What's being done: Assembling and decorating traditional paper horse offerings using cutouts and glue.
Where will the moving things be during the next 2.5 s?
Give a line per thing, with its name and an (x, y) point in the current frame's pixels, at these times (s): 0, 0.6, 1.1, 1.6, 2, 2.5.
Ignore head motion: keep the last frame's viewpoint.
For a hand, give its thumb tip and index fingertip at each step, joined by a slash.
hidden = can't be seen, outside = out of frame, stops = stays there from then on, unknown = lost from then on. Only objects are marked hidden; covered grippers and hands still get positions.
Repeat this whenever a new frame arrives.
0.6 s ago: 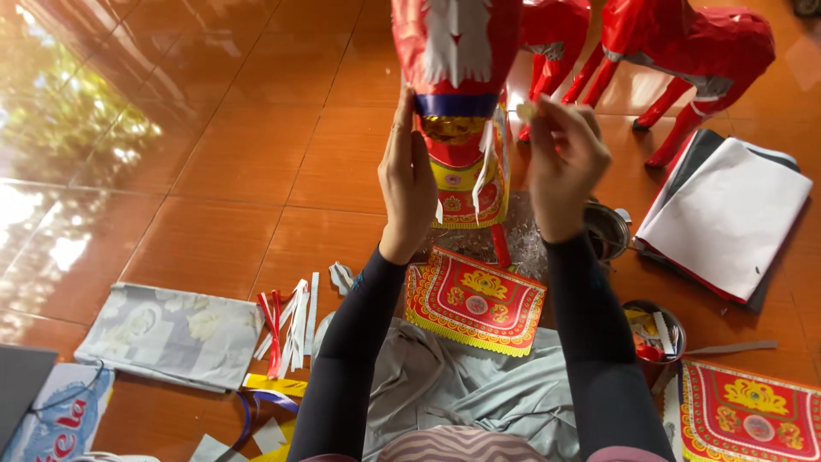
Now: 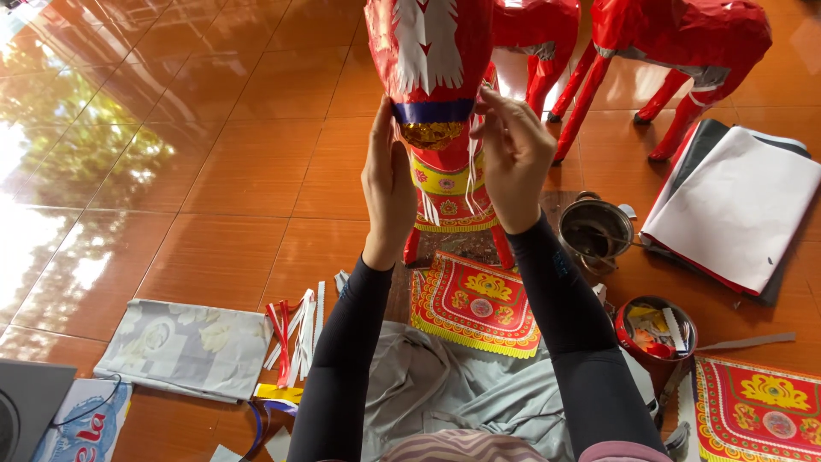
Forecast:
left hand: (397, 143)/(385, 100) (391, 145)/(385, 110) (397, 270)/(405, 269) (411, 327)/(415, 324) (410, 326)/(415, 325) (398, 329)/(402, 327)
right hand: (486, 115)/(482, 92) (488, 106)/(490, 102) (561, 290)/(566, 288) outside outside outside

